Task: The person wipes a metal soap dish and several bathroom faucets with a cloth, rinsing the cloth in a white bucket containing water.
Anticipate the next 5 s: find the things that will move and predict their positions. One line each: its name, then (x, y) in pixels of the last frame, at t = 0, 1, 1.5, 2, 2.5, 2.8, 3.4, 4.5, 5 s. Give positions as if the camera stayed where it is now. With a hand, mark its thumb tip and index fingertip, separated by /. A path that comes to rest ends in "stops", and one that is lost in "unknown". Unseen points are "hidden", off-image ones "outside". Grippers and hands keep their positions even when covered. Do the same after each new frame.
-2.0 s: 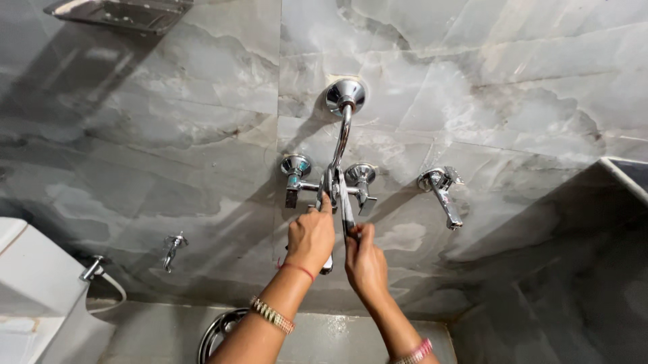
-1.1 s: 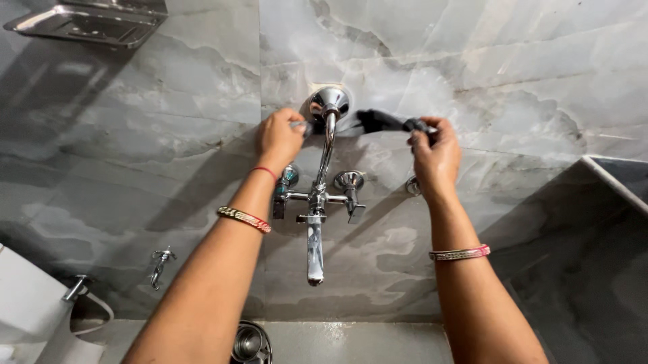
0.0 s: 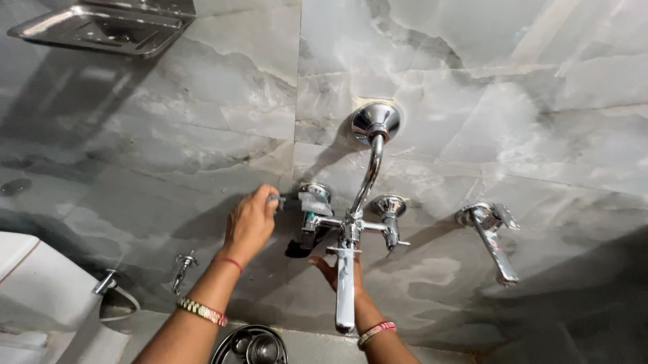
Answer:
grey and black cloth: (312, 208) (308, 233) (343, 199) (403, 221) (378, 230) (378, 243) (366, 247) (471, 119) (380, 196)
left hand: (275, 200)/(273, 192) (278, 253)/(279, 243) (360, 172)/(360, 181) (295, 185)/(302, 191) (362, 270)/(337, 249) (364, 264)/(359, 253) (347, 280)/(347, 273) (395, 298)/(380, 290) (382, 252)/(357, 254)
right hand: (313, 262)/(341, 239) (315, 272)/(323, 259) (415, 253)/(411, 255) (438, 220)/(433, 217) (375, 274)/(396, 250) (384, 273)/(389, 262) (377, 287)/(378, 278) (517, 122)/(501, 99) (417, 166)/(406, 168)

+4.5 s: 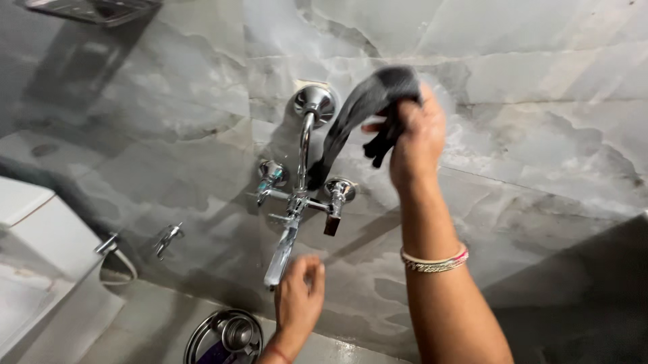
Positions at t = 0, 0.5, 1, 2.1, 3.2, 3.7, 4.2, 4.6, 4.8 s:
grey and black cloth: (362, 103) (318, 176) (336, 228) (324, 247) (305, 225) (302, 240) (296, 223) (262, 190) (247, 159)
left hand: (324, 268)/(313, 261) (321, 228)/(302, 230) (311, 238)/(308, 230) (319, 280)/(319, 277) (272, 233)/(269, 230) (272, 247)/(275, 245) (254, 244)/(255, 247) (265, 240)/(269, 244) (243, 225)/(251, 230)
right hand: (399, 107)/(386, 87) (345, 150)/(335, 151) (362, 266)/(363, 269) (332, 280)/(338, 267) (321, 258)/(327, 267) (303, 279)/(308, 273) (311, 235)/(308, 245) (246, 169)/(240, 171) (243, 152)/(237, 149)

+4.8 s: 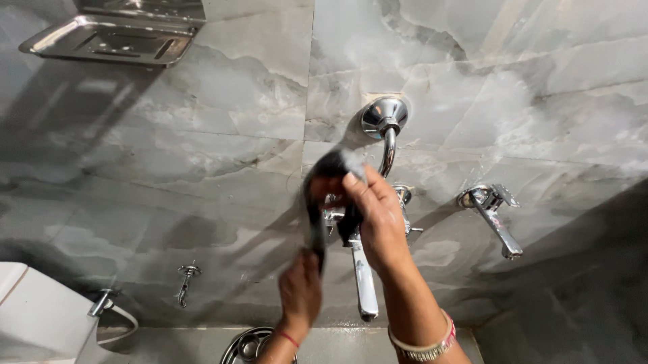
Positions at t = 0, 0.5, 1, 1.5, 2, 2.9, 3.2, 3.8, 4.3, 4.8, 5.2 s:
grey and black cloth: (320, 182) (334, 241) (328, 249) (326, 244) (346, 233) (339, 257) (335, 282) (349, 277) (353, 289) (352, 304) (354, 292)
left hand: (314, 251)/(317, 254) (294, 237)/(293, 227) (309, 264)/(307, 257) (297, 255)/(299, 243) (280, 204)/(289, 192) (331, 263)/(333, 253) (325, 307)/(320, 308) (329, 313)/(324, 306) (339, 327)/(337, 322) (334, 335)/(329, 330) (334, 299)/(334, 298)
right hand: (351, 182)/(334, 178) (340, 311)/(327, 329) (322, 298)/(325, 294) (319, 293)/(317, 297) (401, 302)/(386, 307) (353, 304)/(357, 293) (362, 276)/(364, 272) (369, 292)/(374, 284) (376, 312)/(380, 305) (380, 319)/(381, 309) (383, 325)/(389, 312)

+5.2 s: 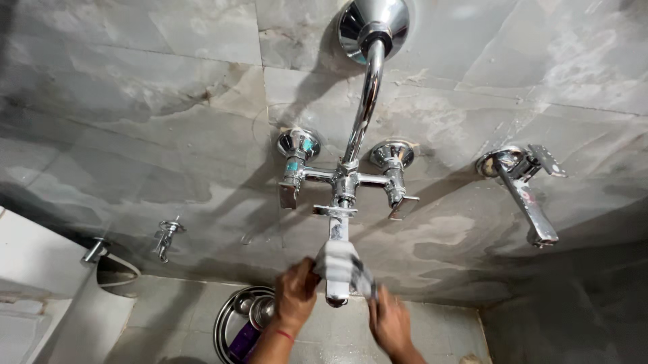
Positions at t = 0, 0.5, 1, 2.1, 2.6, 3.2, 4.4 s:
grey and black cloth: (340, 262) (351, 239) (351, 252) (340, 257) (332, 250) (340, 274) (352, 246)
left hand: (314, 267)/(314, 266) (322, 240)/(320, 238) (315, 227)/(318, 217) (308, 241)/(305, 239) (308, 265)/(306, 261) (307, 267)/(305, 262) (315, 226)/(315, 229)
right hand: (370, 299)/(378, 286) (377, 290)/(387, 277) (368, 295)/(379, 282) (366, 303)/(372, 293) (362, 296)/(366, 288) (374, 319)/(381, 306) (363, 297)/(370, 285)

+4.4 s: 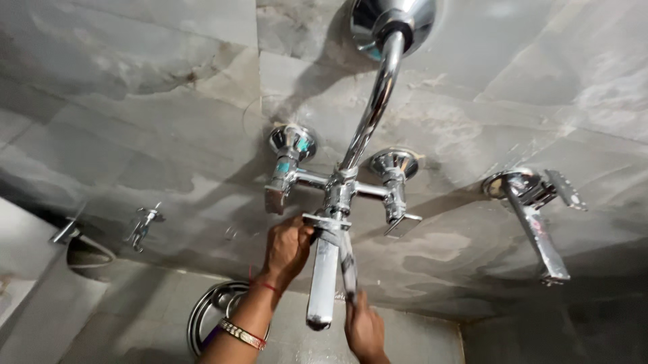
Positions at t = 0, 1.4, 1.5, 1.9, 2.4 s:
grey and black cloth: (342, 248) (190, 262) (197, 275) (233, 263) (286, 260)
left hand: (305, 226)/(305, 229) (22, 251)/(91, 272) (49, 243)/(104, 269) (147, 244)/(174, 278) (245, 280)/(249, 315)
right hand: (349, 300)/(358, 288) (350, 287)/(349, 274) (324, 298)/(330, 279) (306, 238)/(319, 234) (327, 206)/(318, 198)

